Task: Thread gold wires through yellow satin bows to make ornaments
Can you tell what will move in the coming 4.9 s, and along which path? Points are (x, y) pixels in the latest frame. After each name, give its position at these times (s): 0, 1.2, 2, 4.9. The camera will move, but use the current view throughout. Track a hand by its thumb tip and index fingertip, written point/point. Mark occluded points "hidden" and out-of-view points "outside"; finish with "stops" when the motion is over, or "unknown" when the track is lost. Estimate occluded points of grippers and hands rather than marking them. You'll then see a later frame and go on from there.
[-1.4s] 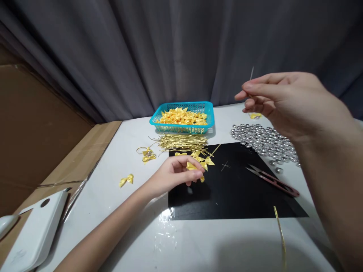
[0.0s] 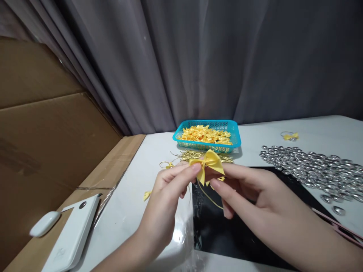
yellow satin bow: (206, 164) (200, 163) (198, 164) (211, 181)
needle with gold thread: (209, 180) (219, 169) (219, 174) hidden
left hand: (200, 165)/(193, 187) (197, 163)/(194, 180) (190, 166)/(191, 169) (202, 175)/(197, 180)
right hand: (205, 182)/(212, 198) (217, 168)/(225, 184) (230, 173)/(232, 186) unknown

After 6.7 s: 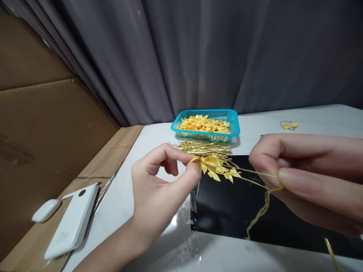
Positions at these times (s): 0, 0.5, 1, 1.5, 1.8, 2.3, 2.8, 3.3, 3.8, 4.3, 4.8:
yellow satin bow: (205, 163) (181, 143) (192, 151) (202, 160) (206, 162) (218, 168) (222, 172) (214, 164) (202, 155) (209, 166) (208, 174)
needle with gold thread: (255, 175) (231, 169) (215, 165) (204, 163) (210, 166) (214, 186) (214, 189) (215, 182) (214, 158) (230, 131) (260, 106)
left hand: (191, 162)/(190, 167) (176, 143)/(174, 149) (184, 151)/(182, 155) (193, 162)/(193, 167) (195, 165)/(197, 170) (202, 165)/(211, 172) (205, 169)/(210, 173) (201, 161)/(199, 163) (198, 152)/(190, 157) (202, 162)/(195, 166) (203, 170)/(208, 173)

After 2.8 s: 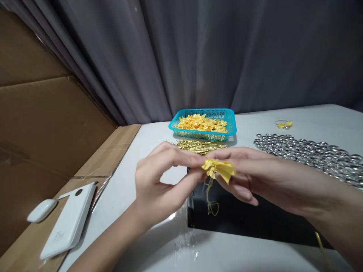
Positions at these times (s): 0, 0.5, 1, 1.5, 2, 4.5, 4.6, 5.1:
yellow satin bow: (218, 168) (210, 161) (199, 153) (206, 164) (205, 172) (192, 178) (195, 181) (200, 180)
needle with gold thread: (210, 185) (212, 179) (211, 156) (227, 129) (256, 105) (252, 126) (237, 135) (208, 170)
left hand: (201, 166)/(206, 169) (198, 158)/(195, 160) (195, 150)/(187, 155) (199, 160)/(192, 164) (200, 168)/(205, 171) (187, 176)/(188, 177) (191, 179)/(196, 174) (195, 180)/(204, 173)
right hand: (212, 165)/(208, 178) (207, 171)/(206, 170) (208, 161)/(208, 160) (229, 127)/(229, 130) (257, 106)/(256, 109) (269, 110)/(255, 115) (245, 127)/(241, 132) (216, 176)/(215, 181)

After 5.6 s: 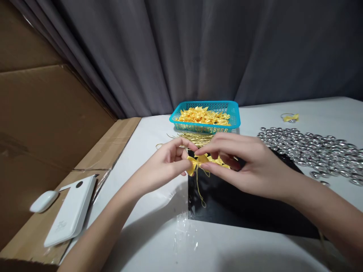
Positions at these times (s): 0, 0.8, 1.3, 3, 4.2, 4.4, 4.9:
yellow satin bow: (197, 163) (190, 162) (195, 164) (189, 159) (188, 155) (182, 154) (162, 176)
needle with gold thread: (199, 166) (210, 174) (219, 181) (221, 180) (212, 173) (202, 162) (214, 182)
left hand: (194, 166)/(197, 152) (185, 163)/(190, 154) (192, 166)/(195, 154) (185, 161)/(184, 152) (182, 156)/(187, 150) (174, 159)/(179, 152) (159, 178)/(160, 173)

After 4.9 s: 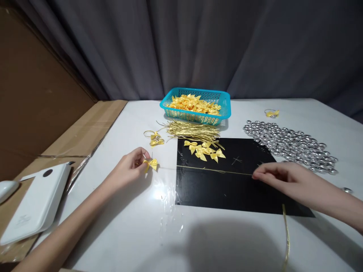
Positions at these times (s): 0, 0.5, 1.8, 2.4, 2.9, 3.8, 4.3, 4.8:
yellow satin bow: (150, 164) (156, 169) (164, 177) (163, 176) (167, 181) (154, 184) (159, 187) (172, 196)
needle with gold thread: (201, 169) (197, 176) (170, 176) (180, 174) (190, 159) (212, 130) (218, 171) (213, 165)
left hand: (147, 166)/(148, 161) (153, 168)/(154, 166) (158, 176)/(158, 178) (157, 175)/(157, 177) (159, 179)/(168, 181) (149, 181)/(154, 184) (156, 182)/(156, 188) (170, 191)/(161, 199)
right hand: (248, 178)/(255, 184) (258, 174)/(264, 180) (163, 187)/(160, 177) (183, 177)/(177, 176) (196, 161)/(194, 162) (223, 130)/(219, 127) (229, 152)/(237, 171) (226, 150)/(224, 148)

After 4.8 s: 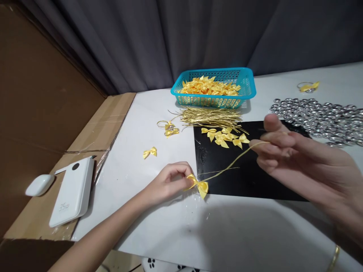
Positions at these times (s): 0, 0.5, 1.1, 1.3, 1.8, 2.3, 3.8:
yellow satin bow: (198, 186) (206, 187) (213, 190) (213, 172) (218, 168) (219, 170) (226, 159)
needle with gold thread: (247, 150) (249, 145) (261, 138) (267, 135) (259, 138) (245, 151) (220, 160)
left hand: (195, 181)/(187, 188) (202, 186)/(193, 193) (212, 191)/(200, 194) (203, 185)/(189, 189) (178, 183)/(181, 185) (218, 172)/(218, 170) (200, 164)/(199, 169)
right hand: (268, 130)/(261, 129) (255, 132)/(261, 124) unknown

